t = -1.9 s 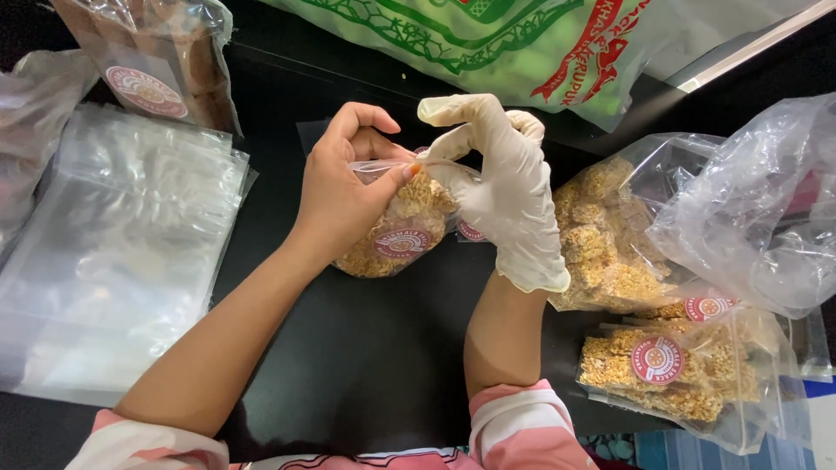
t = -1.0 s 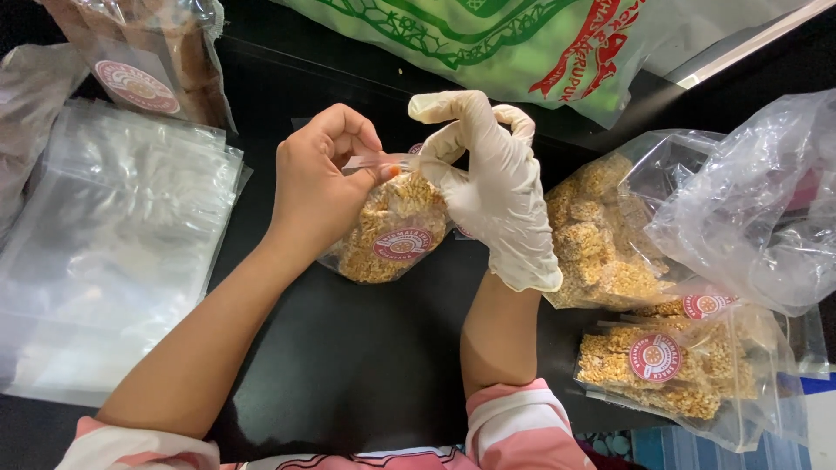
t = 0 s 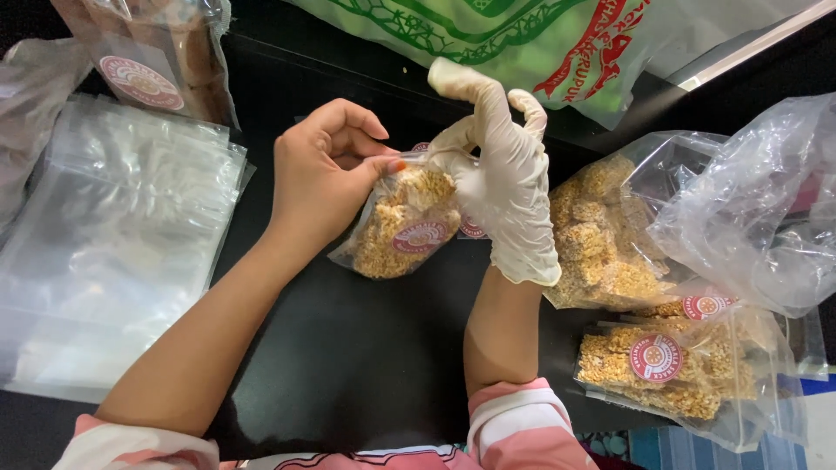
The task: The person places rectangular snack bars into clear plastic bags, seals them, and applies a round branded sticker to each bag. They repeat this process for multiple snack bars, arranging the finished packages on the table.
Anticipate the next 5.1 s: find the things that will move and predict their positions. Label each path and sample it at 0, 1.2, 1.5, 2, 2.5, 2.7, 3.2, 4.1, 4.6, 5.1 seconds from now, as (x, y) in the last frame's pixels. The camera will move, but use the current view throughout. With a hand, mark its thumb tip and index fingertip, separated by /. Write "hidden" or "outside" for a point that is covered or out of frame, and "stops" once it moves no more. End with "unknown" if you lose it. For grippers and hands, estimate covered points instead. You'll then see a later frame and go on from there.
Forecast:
clear zip pouch of snack bars with round sticker: (402, 219) (399, 205) (395, 189) (379, 183) (376, 196) (381, 196) (385, 198) (390, 181) (372, 179) (368, 175)
left hand: (400, 158)/(382, 142) (366, 130)/(385, 136) (347, 121)/(373, 126) (323, 107)/(336, 111) (340, 143)/(344, 145) (336, 145)/(342, 147) (322, 134)/(340, 129) (330, 190)/(328, 194) (305, 194)/(311, 202) (312, 199)/(316, 204)
right hand: (456, 171)/(440, 84) (490, 163)/(467, 93) (481, 140)/(495, 66) (443, 176)/(436, 156) (410, 195)/(418, 184) (422, 192)/(425, 190) (427, 192)/(429, 191) (433, 190)/(437, 194) (393, 217)/(401, 197) (396, 214)/(408, 202)

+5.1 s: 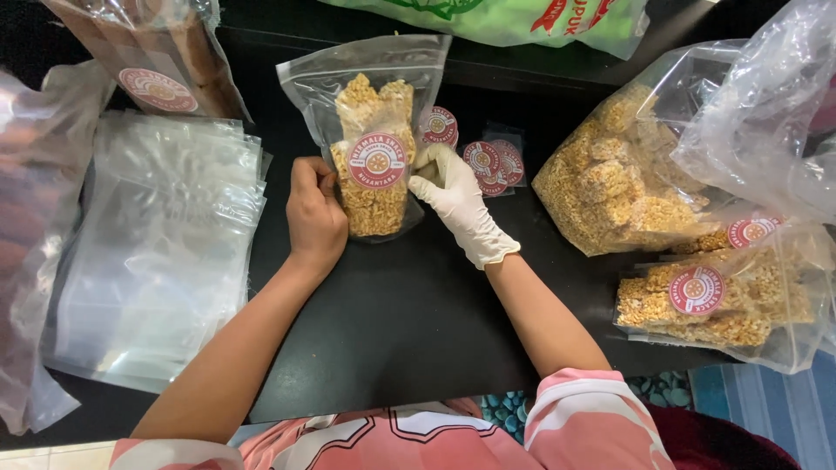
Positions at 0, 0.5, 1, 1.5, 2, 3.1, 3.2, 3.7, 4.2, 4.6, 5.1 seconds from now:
clear zip pouch of snack bars with round sticker: (374, 144) (393, 148) (395, 139) (375, 96) (290, 68) (305, 77) stops
empty clear zip pouch: (159, 248) (159, 248) (159, 248) (159, 248) (159, 248) (159, 248) (159, 248) (159, 248) (159, 248) (168, 260) (141, 223)
small clear sticker backing sheets: (315, 113) (315, 113) (315, 113) (315, 113) (315, 113) (360, 172) (360, 172) (363, 174) (367, 160) stops
left hand: (324, 174)/(329, 179) (391, 201)/(344, 157) (402, 201)/(351, 142) (375, 148)/(324, 89) (288, 123)/(237, 80) (304, 122)/(262, 81) (306, 123)/(255, 75) (290, 137)/(219, 77) (253, 304)/(202, 252) (236, 310)/(219, 283) (157, 341)/(136, 322)
right hand: (407, 178)/(418, 165) (466, 147)/(469, 135) (486, 145)/(496, 106) (479, 163)/(488, 123) (456, 161)/(451, 134) (368, 187)/(352, 158) (369, 186)/(352, 158) (379, 181)/(362, 154) (398, 160)/(384, 148) (416, 149)/(401, 134) (429, 135)/(413, 125)

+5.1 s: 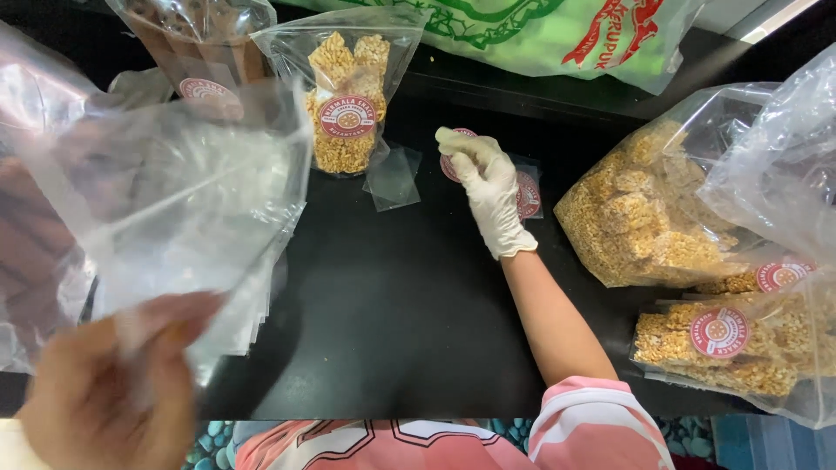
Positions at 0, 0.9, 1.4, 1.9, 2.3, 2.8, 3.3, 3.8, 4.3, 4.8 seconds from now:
empty clear zip pouch: (183, 215) (442, 233) (438, 222) (430, 242) (421, 231) (440, 252) (437, 255) (417, 269) (440, 261) (434, 242)
left hand: (185, 324)/(170, 304) (394, 173)/(407, 165) (425, 233)/(415, 229) (447, 259)/(423, 253) (433, 246)/(416, 245) (426, 259)/(416, 281) (426, 235)/(415, 280) (428, 260)/(435, 273) (433, 254)/(454, 270) (411, 244)/(392, 277)
right hand: (453, 154)/(439, 144) (462, 171)/(455, 162) (443, 180)/(449, 173) (413, 237)/(419, 225) (436, 219)/(431, 219) (439, 252)/(452, 254) (430, 243)/(444, 262) (433, 284)/(438, 282) (442, 249)/(432, 258) (454, 220)/(468, 234)

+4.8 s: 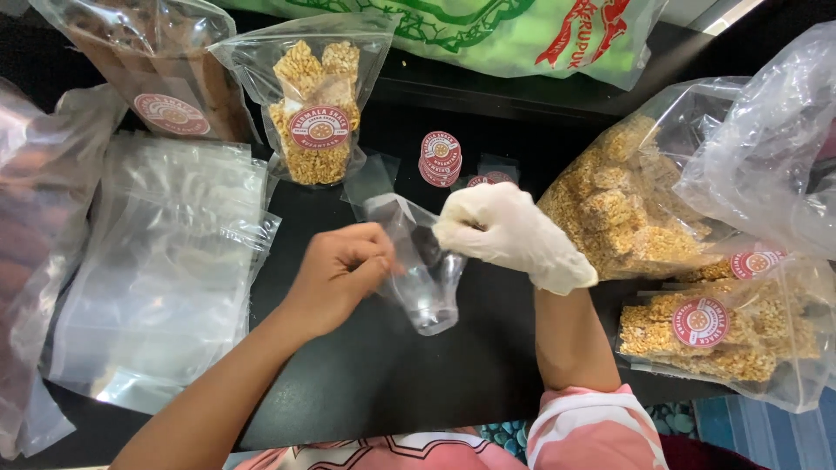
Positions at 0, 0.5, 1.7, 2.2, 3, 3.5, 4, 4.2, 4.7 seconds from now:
empty clear zip pouch: (418, 264) (418, 271) (394, 223) (399, 219) (379, 235) (398, 234) (431, 213) (434, 237) (409, 286)
left hand: (394, 262)/(376, 297) (359, 291)/(385, 236) (320, 223)/(315, 230) (334, 235)/(330, 239) (288, 211)/(239, 225) (304, 215)/(268, 208) (316, 237)/(305, 221) (304, 256)/(323, 249) (290, 287)/(338, 215)
right hand: (437, 233)/(452, 247) (428, 277)/(420, 200) (439, 207)/(455, 172) (485, 176)/(467, 164) (503, 225)/(466, 243) (457, 257)/(398, 216) (451, 230)/(410, 165) (427, 270)/(383, 239) (366, 283)/(335, 246)

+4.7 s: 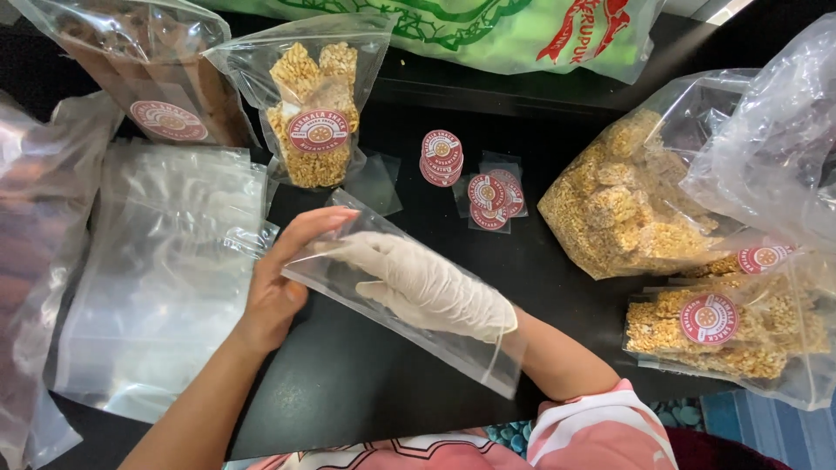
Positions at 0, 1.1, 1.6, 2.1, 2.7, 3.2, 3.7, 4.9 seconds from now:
empty clear zip pouch: (411, 292) (412, 298) (421, 289) (424, 307) (422, 307) (407, 306) (407, 313) (392, 305)
left hand: (291, 297)/(338, 221) (307, 314)/(322, 195) (305, 280)/(337, 209) (332, 321)/(340, 242) (315, 329)/(344, 211) (269, 357)/(330, 196) (281, 356)/(329, 197) (312, 314)/(287, 197)
right hand: (367, 290)/(335, 253) (337, 291)/(319, 248) (339, 294)/(328, 244) (342, 335)/(320, 281) (332, 288)/(338, 239) (343, 290)/(334, 254) (337, 311)/(313, 262) (329, 319)/(305, 236)

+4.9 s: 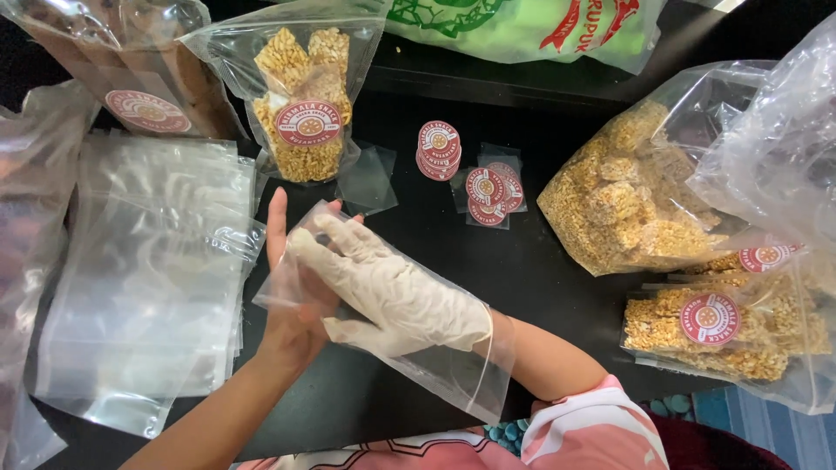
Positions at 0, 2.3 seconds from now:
empty clear zip pouch: (389, 311) (402, 274)
left hand: (304, 326)/(278, 196) (425, 315)/(435, 229)
right hand: (323, 325)/(296, 239) (500, 308)/(466, 277)

